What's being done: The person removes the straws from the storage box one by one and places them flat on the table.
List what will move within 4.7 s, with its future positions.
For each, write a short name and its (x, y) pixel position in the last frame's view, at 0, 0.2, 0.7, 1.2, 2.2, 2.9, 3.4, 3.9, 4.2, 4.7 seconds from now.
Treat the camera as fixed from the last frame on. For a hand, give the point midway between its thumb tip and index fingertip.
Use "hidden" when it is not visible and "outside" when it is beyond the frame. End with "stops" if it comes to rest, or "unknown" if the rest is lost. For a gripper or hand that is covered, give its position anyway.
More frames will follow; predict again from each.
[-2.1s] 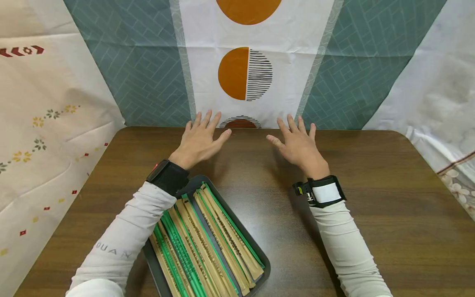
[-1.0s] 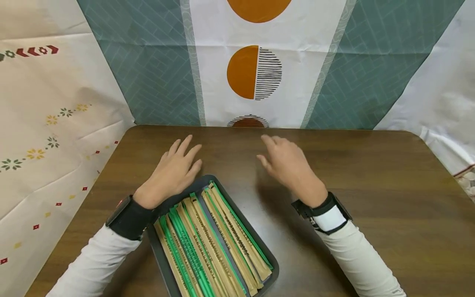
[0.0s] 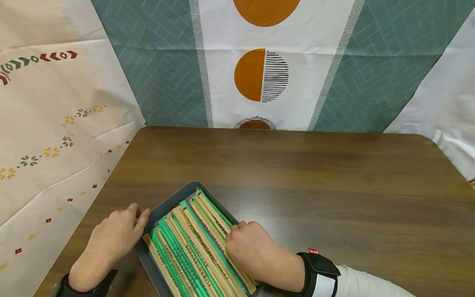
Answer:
gray storage tray: (201, 252) (201, 252) (201, 251) (206, 247) (208, 241) stops
brown paper-wrapped straw: hidden hidden hidden (223, 227) (264, 173) (269, 181) (263, 179) stops
green wrapped straw: hidden hidden hidden hidden hidden hidden hidden (225, 224) (225, 223) (231, 211)
left hand: (140, 219) (140, 219) (141, 227) (142, 224) (147, 208) stops
right hand: (238, 246) (238, 254) (230, 253) (234, 245) (277, 187) (283, 194) (234, 232) (233, 251) (233, 249) (243, 225)

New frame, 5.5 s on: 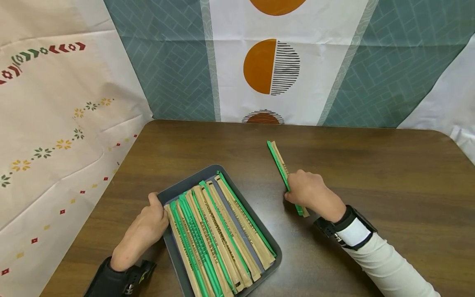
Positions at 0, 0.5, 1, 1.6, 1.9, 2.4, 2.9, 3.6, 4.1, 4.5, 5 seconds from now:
brown paper-wrapped straw: hidden hidden (231, 224) (231, 225) (234, 223) (233, 218) (266, 172) (285, 182) stops
right hand: (290, 197) (292, 193) (243, 236) (244, 250) (242, 246) (245, 240) (277, 195) (294, 198) (290, 196) (254, 225) (253, 250)

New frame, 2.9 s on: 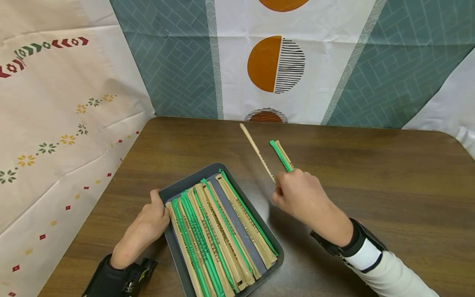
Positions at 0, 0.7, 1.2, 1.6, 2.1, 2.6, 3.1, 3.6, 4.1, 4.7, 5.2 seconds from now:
brown paper-wrapped straw: (269, 172) (288, 181) stops
brown paper-wrapped straw: hidden hidden hidden hidden (243, 216) (241, 222) (239, 197) (231, 191) (282, 179) (287, 182) (287, 182)
right hand: (280, 195) (296, 198) (293, 196) (256, 224) (255, 249) (255, 251) (260, 226) (259, 223) (290, 197) (282, 197) (232, 248)

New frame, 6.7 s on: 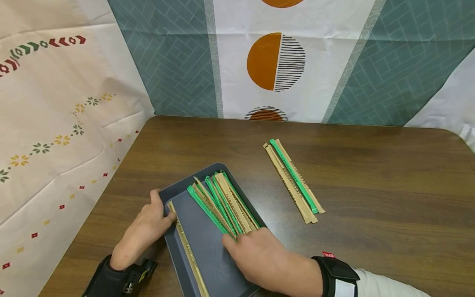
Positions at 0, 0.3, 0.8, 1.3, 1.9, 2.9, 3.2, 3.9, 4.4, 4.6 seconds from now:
brown paper-wrapped straw: (221, 219) (229, 211) (270, 168) (280, 180) (281, 183) stops
brown paper-wrapped straw: hidden hidden hidden hidden hidden hidden hidden (242, 215) (246, 209) (248, 203)
brown paper-wrapped straw: (188, 249) (188, 249) (188, 249) (188, 249) (188, 249) (188, 249) (187, 249) (203, 245) stops
right hand: (236, 251) (236, 240) (273, 187) (284, 201) (287, 198) (246, 236) (249, 238) (252, 238) (257, 226) (262, 220)

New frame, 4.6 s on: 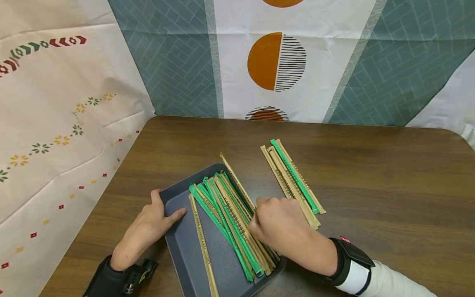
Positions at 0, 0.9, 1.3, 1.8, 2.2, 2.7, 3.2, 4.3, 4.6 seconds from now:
brown paper-wrapped straw: (250, 203) (264, 183) (279, 176) (281, 180) (279, 182) stops
right hand: (263, 220) (274, 199) (286, 187) (287, 191) (289, 192) (278, 193) (246, 238) (249, 243) (249, 238)

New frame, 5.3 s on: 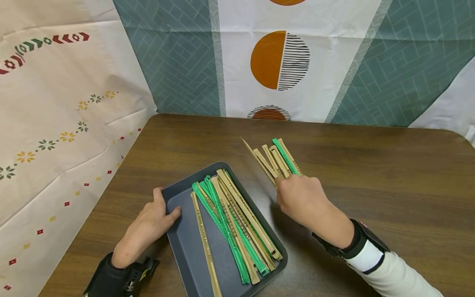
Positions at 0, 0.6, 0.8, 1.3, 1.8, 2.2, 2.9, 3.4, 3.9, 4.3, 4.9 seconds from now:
brown paper-wrapped straw: (273, 181) (283, 183) (280, 184) stops
brown paper-wrapped straw: hidden hidden hidden hidden hidden (244, 213) (243, 215) (241, 209) (257, 187) (277, 168) (291, 169)
right hand: (281, 195) (293, 195) (292, 199) (289, 191) (272, 201) (251, 223) (254, 237) (255, 228) (269, 204) (289, 184) (303, 182)

